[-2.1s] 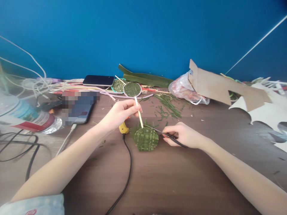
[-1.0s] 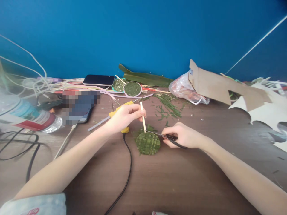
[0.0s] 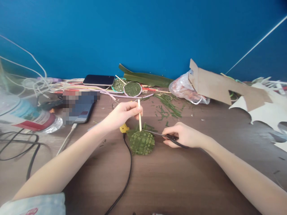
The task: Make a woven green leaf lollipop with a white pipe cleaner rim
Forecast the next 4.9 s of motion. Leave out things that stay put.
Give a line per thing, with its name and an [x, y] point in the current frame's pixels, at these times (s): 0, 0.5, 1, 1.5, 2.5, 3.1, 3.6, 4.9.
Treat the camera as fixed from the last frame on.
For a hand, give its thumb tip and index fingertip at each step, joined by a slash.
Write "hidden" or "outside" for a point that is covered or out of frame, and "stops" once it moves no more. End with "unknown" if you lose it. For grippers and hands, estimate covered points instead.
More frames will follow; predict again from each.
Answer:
woven green leaf disc on a wooden stick: [142, 142] [141, 141] [140, 141] [140, 141] [138, 140] [141, 143] [139, 145] [145, 117]
black-handled scissors: [166, 136] [165, 136] [165, 136] [166, 136] [167, 135] [166, 137] [166, 138] [172, 120]
left hand: [143, 109]/[140, 118] [142, 108]/[138, 115] [143, 107]/[138, 116] [143, 108]/[138, 117] [141, 107]/[137, 114] [144, 110]/[140, 119] [145, 110]/[140, 119] [123, 97]/[126, 99]
right hand: [165, 143]/[170, 143] [165, 141]/[171, 143] [164, 142]/[171, 143] [164, 142]/[172, 143] [165, 143]/[173, 142] [165, 144]/[172, 144] [164, 145]/[172, 145] [169, 127]/[171, 130]

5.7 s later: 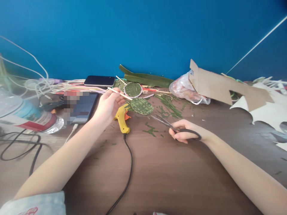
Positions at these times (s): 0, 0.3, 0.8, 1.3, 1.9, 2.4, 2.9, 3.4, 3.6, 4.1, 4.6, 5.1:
woven green leaf disc on a wooden stick: [141, 106] [145, 110] [151, 120] [152, 122] [152, 122] [152, 115] [156, 116] [159, 115] [159, 115] [159, 112] stops
black-handled scissors: [173, 127] [172, 131] [170, 137] [170, 139] [169, 139] [169, 135] [169, 134] [168, 132] [168, 132] [168, 130] [169, 129] [169, 128]
left hand: [121, 94]/[119, 91] [125, 97]/[124, 94] [135, 104]/[134, 100] [136, 105]/[135, 102] [137, 105]/[136, 102] [133, 100]/[131, 98] [136, 103]/[133, 101] [137, 104]/[135, 103] [137, 104]/[135, 103] [136, 104]/[133, 103] [138, 105]/[135, 104] [135, 102]/[135, 101]
right hand: [173, 138]/[176, 138] [172, 142]/[176, 141] [172, 148]/[175, 146] [170, 149]/[175, 147] [170, 149]/[175, 148] [169, 147]/[174, 145] [168, 144]/[174, 143] [167, 143]/[172, 142] [166, 142]/[173, 142] [167, 139]/[173, 139] stops

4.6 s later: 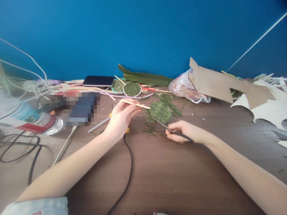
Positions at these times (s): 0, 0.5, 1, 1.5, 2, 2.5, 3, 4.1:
woven green leaf disc on a wooden stick: [160, 112] [158, 111] [161, 104] [163, 105] [163, 106] [159, 111] [162, 106] [163, 105]
left hand: [137, 105]/[134, 104] [134, 102]/[134, 101] [131, 100]/[131, 98] [136, 103]/[137, 101] [137, 107]/[139, 103] [136, 107]/[134, 118] [137, 109]/[135, 118] [139, 112]/[138, 117]
right hand: [167, 138]/[174, 139] [167, 137]/[174, 138] [168, 137]/[174, 137] [167, 135]/[173, 136] [166, 134]/[173, 136] [166, 134]/[173, 137] [166, 135]/[173, 137] [166, 132]/[172, 135]

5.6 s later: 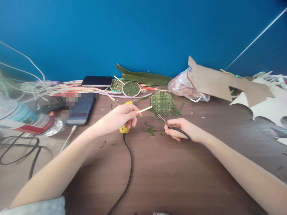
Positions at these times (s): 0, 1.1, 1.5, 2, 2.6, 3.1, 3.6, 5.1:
left hand: [139, 114]/[139, 119] [139, 112]/[139, 117] [140, 113]/[140, 117] [141, 114]/[141, 118] [143, 116]/[142, 121] [136, 110]/[138, 115] [131, 107]/[132, 113] [134, 110]/[134, 116]

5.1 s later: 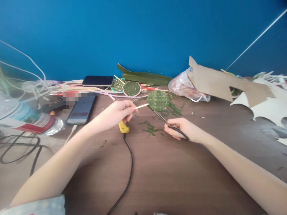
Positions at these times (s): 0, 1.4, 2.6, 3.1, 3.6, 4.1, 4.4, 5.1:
woven green leaf disc on a wooden stick: [158, 100] [158, 100] [160, 102] [161, 101] [157, 96] [150, 82] [149, 82] [152, 98]
black-handled scissors: [168, 124] [168, 124] [168, 124] [167, 124] [168, 122] [173, 115] [173, 117] [180, 114]
left hand: [135, 109]/[135, 116] [137, 111]/[136, 116] [142, 114]/[141, 119] [143, 117]/[142, 121] [140, 112]/[141, 116] [135, 105]/[135, 110] [133, 106]/[134, 110] [132, 104]/[130, 110]
right hand: [165, 132]/[172, 134] [165, 131]/[172, 134] [164, 129]/[171, 133] [165, 131]/[171, 133] [165, 130]/[171, 133] [169, 118]/[170, 125] [170, 123]/[171, 128] [175, 120]/[177, 123]

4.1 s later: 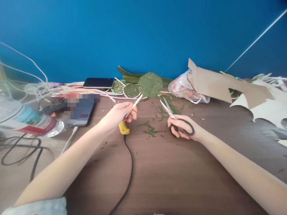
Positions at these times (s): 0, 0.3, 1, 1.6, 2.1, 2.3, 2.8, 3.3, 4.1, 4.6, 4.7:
woven green leaf disc on a wooden stick: [150, 85] [150, 84] [152, 100] [156, 115] [156, 116] [156, 116] [156, 114] [153, 101] [167, 103] stops
black-handled scissors: [173, 117] [173, 119] [180, 115] [176, 120] [175, 119] [174, 119] [176, 119] [172, 127] stops
left hand: [136, 107]/[136, 112] [134, 108]/[134, 112] [132, 106]/[130, 112] [132, 114]/[130, 121] [132, 114]/[131, 121] [132, 114]/[131, 121] [132, 113]/[130, 120] [134, 108]/[131, 113] [143, 113]/[142, 120] stops
right hand: [169, 120]/[170, 127] [170, 124]/[171, 129] [175, 122]/[178, 125] [171, 126]/[177, 128] [170, 126]/[176, 128] [171, 126]/[177, 128] [170, 124]/[176, 127] [168, 135]/[175, 136] [166, 136]/[172, 137] stops

